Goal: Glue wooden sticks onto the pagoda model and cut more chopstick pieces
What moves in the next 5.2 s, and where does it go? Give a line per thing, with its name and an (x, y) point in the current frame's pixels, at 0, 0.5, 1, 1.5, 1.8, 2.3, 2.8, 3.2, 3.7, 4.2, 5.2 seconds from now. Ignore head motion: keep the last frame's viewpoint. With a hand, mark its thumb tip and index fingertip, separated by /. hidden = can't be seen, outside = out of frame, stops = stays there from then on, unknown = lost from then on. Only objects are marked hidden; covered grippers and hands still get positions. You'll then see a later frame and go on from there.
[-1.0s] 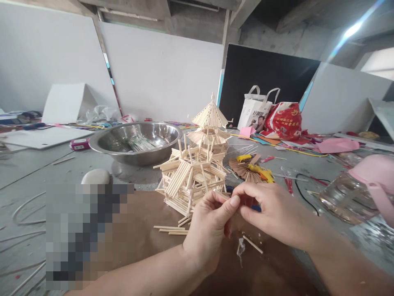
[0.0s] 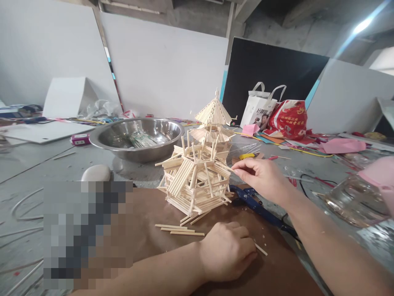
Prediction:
left hand: (256, 257)/(248, 255) (256, 257)/(249, 256) (256, 257)/(248, 256) (256, 256)/(247, 256) (256, 258)/(248, 256) (256, 256)/(247, 256) (255, 258)/(248, 255) (255, 258)/(247, 255) (248, 242)/(241, 243) (245, 239)/(238, 240) (245, 239)/(238, 241)
right hand: (238, 172)/(231, 172) (235, 172)/(230, 173) (235, 172)/(230, 173) (235, 172)/(229, 174) (235, 173)/(229, 174) (235, 173)/(228, 174) (235, 172)/(228, 173) (238, 169)/(231, 171) (240, 169)/(235, 170) (230, 179)/(231, 172) (228, 179)/(232, 167)

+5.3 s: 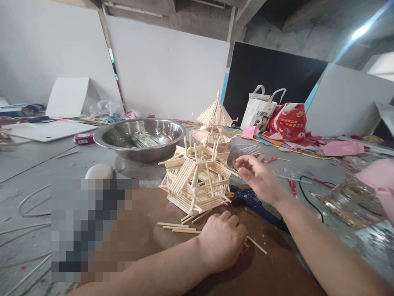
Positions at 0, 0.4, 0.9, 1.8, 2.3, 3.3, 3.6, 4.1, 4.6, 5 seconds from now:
left hand: (244, 236)/(237, 239) (236, 233)/(231, 227) (235, 249)/(226, 229) (195, 226)/(188, 225) (198, 225)/(194, 227) (200, 221)/(200, 223) (199, 218)/(198, 221) (198, 217)/(198, 219) (197, 219)/(197, 221) (208, 231)/(204, 217)
right hand: (237, 171)/(236, 164) (236, 168)/(235, 165) (237, 170)/(233, 165) (232, 227)/(225, 232) (221, 221)/(207, 213) (255, 199)/(253, 201) (253, 180)/(250, 180) (246, 180)/(245, 180) (241, 175)/(233, 172) (230, 175)/(222, 164)

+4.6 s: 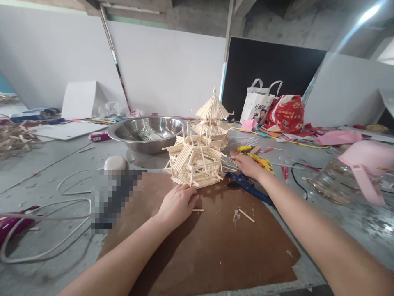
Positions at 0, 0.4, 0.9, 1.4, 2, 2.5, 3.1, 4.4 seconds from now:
hexagonal wooden stick pagoda model: (196, 161) (195, 160) (195, 161) (194, 162) (194, 166) (192, 168) stops
short wooden stick: (198, 210) (198, 210) (198, 210) (198, 210) hidden hidden hidden (221, 205)
left hand: (196, 196)/(196, 198) (205, 204)/(202, 195) (205, 207)/(201, 193) (195, 203)/(187, 194) (197, 206)/(182, 204) (217, 230)/(211, 207) (222, 233)/(222, 210) (217, 214)/(217, 206)
right hand: (235, 162)/(228, 161) (225, 161)/(218, 153) (221, 165)/(213, 151) (224, 168)/(216, 157) (224, 175)/(217, 165) (223, 180)/(216, 174) (240, 165)/(238, 166) (233, 208)/(233, 211)

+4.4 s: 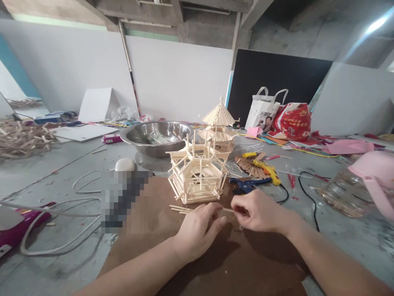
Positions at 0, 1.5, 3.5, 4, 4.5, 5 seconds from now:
yellow hot glue gun: (267, 169) (273, 160) hidden (244, 162) stops
short wooden stick: (228, 210) (227, 215) (229, 218) stops
left hand: (223, 218)/(223, 211) (219, 221)/(218, 223) (221, 223)/(220, 225) stops
right hand: (240, 213)/(240, 217) (283, 165)/(281, 162) unknown

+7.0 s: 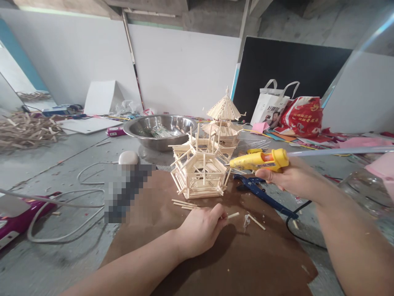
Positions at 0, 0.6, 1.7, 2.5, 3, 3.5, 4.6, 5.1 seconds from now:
yellow hot glue gun: (263, 161) (267, 163) (276, 146) (268, 167) (269, 168) (269, 168) (269, 168) hidden
short wooden stick: (233, 215) (233, 215) (232, 216) (229, 210) (226, 202) (226, 192) (221, 194) (224, 158)
left hand: (224, 220)/(223, 222) (224, 221)/(223, 222) (224, 220)/(223, 221) (223, 214)/(222, 218) (218, 209)/(220, 211) (217, 206)/(219, 201) (226, 214)/(223, 225) (226, 229)/(224, 235)
right hand: (255, 171)/(255, 171) (260, 173)/(260, 173) (269, 151)/(269, 161) (268, 160)/(273, 170) (235, 198)/(229, 198) (238, 189)/(236, 193) (224, 196)/(221, 202) (228, 164)/(229, 169)

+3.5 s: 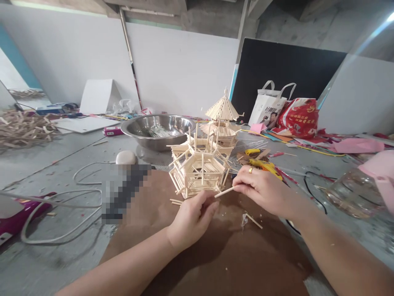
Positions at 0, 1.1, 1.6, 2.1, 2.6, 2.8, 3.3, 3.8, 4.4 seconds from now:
short wooden stick: (224, 192) (220, 194) (222, 158) (218, 160) stops
left hand: (216, 206)/(218, 201) (224, 213)/(221, 224) (224, 229)/(222, 235) (223, 230)/(221, 236) (223, 230)/(221, 236) stops
right hand: (236, 189)/(234, 192) (222, 196)/(219, 202) (227, 164)/(228, 169) (223, 165)/(224, 171) (222, 165)/(223, 172) (221, 165)/(221, 170) (220, 166)/(218, 163) stops

